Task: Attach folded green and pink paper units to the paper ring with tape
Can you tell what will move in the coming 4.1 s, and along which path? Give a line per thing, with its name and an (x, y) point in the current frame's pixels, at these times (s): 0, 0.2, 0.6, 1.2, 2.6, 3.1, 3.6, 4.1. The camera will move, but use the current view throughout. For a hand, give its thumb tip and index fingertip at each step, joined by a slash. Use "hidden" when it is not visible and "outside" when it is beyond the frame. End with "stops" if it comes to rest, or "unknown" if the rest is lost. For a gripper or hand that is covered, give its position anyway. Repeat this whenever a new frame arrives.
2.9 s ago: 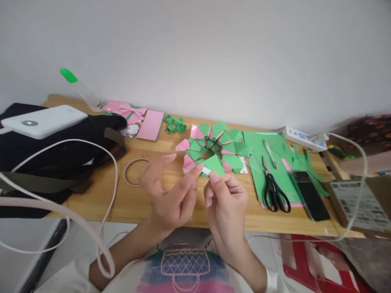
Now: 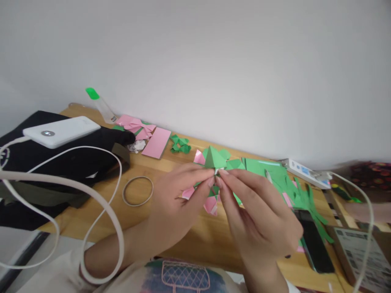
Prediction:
folded green paper unit: (213, 159) (211, 161) (209, 163) (209, 166) (206, 166) (201, 167) (143, 182) (130, 180)
white tape backing strip: (216, 172) (216, 174) (216, 177) (217, 177) (215, 178) (209, 177) hidden hidden
left hand: (211, 177)/(221, 180) (208, 180)/(219, 179) (206, 184)/(217, 180) (209, 185)/(220, 191) (205, 184)/(218, 187) (189, 182)/(197, 188) (137, 193)/(141, 195) (124, 191)/(128, 192)
right hand: (223, 180)/(221, 175) (221, 183)/(220, 177) (220, 186)/(218, 180) (217, 186)/(217, 181) (216, 188)/(216, 182) (215, 181)/(212, 182) (143, 133)/(147, 133) (134, 140)/(139, 137)

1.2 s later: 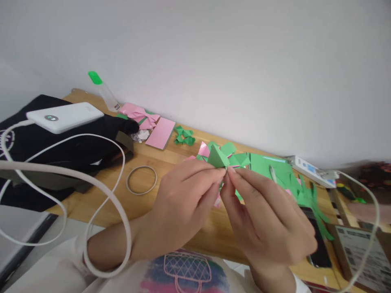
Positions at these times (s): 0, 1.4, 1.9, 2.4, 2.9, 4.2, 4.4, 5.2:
folded green paper unit: (218, 157) (215, 157) (209, 158) (147, 171) (135, 168) (146, 170) stops
white tape backing strip: (227, 168) (224, 169) (217, 168) hidden hidden hidden hidden hidden
left hand: (217, 176)/(228, 183) (213, 176)/(227, 179) (196, 172)/(204, 179) (142, 182)/(145, 184) (128, 179)/(132, 180) (140, 179)/(144, 183) (141, 179)/(145, 182) (142, 180)/(146, 182)
right hand: (226, 178)/(226, 173) (224, 180)/(225, 173) (224, 173)/(222, 173) (147, 122)/(151, 122) (138, 129)/(143, 126) (132, 130)/(136, 127) (131, 130)/(136, 128) unknown

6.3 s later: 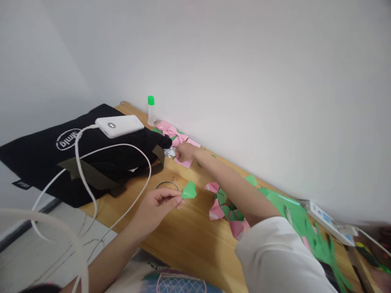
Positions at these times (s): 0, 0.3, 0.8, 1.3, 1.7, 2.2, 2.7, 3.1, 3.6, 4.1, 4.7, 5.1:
folded green paper unit: (189, 191) (190, 191) (195, 187) (239, 225) outside (233, 291) (236, 284) (232, 257) (201, 225) (200, 211) stops
green and pink origami ring: (230, 208) (230, 208) (230, 208) (230, 208) (230, 208) (230, 208) (230, 208) (246, 205) (230, 215) (230, 223) (234, 222) (234, 224)
left hand: (184, 199)/(184, 200) (185, 199)/(184, 200) (190, 198)/(189, 198) (229, 242)/(231, 241) (232, 274)/(234, 273) (232, 278)/(231, 282) (235, 279)/(231, 274) (232, 253)/(225, 248) (198, 222)/(198, 217) (198, 209)/(194, 205) (198, 213)/(201, 212) (197, 215)/(200, 212)

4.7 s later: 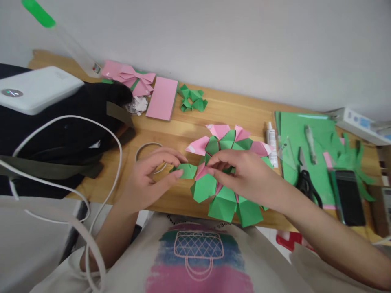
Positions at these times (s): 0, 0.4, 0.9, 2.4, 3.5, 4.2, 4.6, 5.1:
folded green paper unit: (186, 171) (185, 170) (181, 195) (182, 195) (191, 199) (183, 188) (169, 170) (186, 163)
green and pink origami ring: (227, 172) (228, 173) (225, 172) (219, 170) (225, 171) (226, 173) stops
left hand: (182, 172)/(183, 170) (180, 174)/(181, 171) (180, 183)/(178, 189) (182, 184)/(181, 190) (189, 194)/(189, 199) (181, 182)/(181, 187) (164, 165)/(165, 167) (184, 159)/(182, 162)
right hand: (212, 170)/(206, 173) (208, 169)/(202, 171) (215, 174)/(211, 174) (212, 173)/(209, 174) (216, 172)/(205, 171) (201, 159)/(198, 164) stops

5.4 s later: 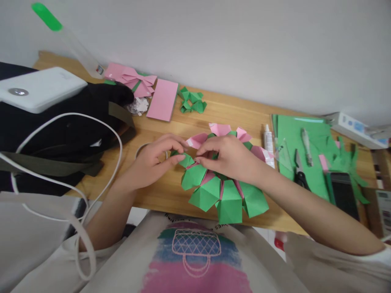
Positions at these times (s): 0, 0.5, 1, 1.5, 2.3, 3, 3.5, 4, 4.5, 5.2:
folded green paper unit: (186, 160) (188, 161) (191, 163) (192, 162) (194, 160) (197, 159) (192, 147) (193, 148) (196, 151) (198, 157)
green and pink origami ring: (225, 173) (226, 174) (227, 174) (227, 174) (227, 175) (228, 174) (217, 179) (217, 179) (220, 180) (224, 186)
left hand: (185, 156)/(184, 158) (187, 159)/(188, 159) (190, 160)/(190, 162) (192, 161)/(191, 162) (192, 160)/(190, 161) (193, 158)/(195, 159) (183, 158)/(186, 158) (186, 157)/(192, 161) (187, 160)/(193, 164) (199, 155)/(201, 147)
right hand: (197, 159)/(195, 162) (200, 159)/(197, 164) (203, 161)/(197, 165) (202, 160)/(198, 164) (203, 160)/(198, 164) (202, 158)/(205, 167) (194, 153)/(204, 157) (190, 156)/(206, 159) (194, 157)/(215, 161) (304, 196)/(291, 201)

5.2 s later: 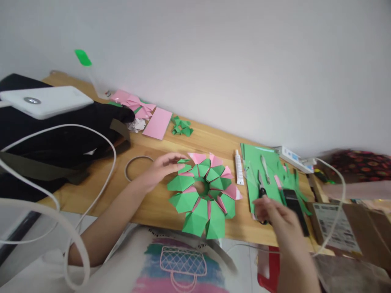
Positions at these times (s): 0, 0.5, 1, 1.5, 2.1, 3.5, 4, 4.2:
folded green paper unit: (185, 168) (194, 192) (205, 182) (203, 181) hidden hidden hidden hidden
green and pink origami ring: (204, 191) (218, 182) (220, 167) (220, 166) (218, 168) (218, 165) stops
left hand: (186, 166)/(187, 160) (196, 193)/(190, 185) (203, 188)/(196, 182) (185, 174)/(183, 167) (180, 172)/(180, 171) (205, 188)/(203, 176) (209, 186)/(201, 175) (210, 187)/(202, 174)
right hand: (259, 198)/(253, 206) (262, 180)/(240, 176) (262, 164)/(243, 161) (263, 182)/(242, 177) (223, 188)/(224, 171) (211, 193)/(214, 188) (211, 193)/(211, 188) (212, 197)/(211, 187)

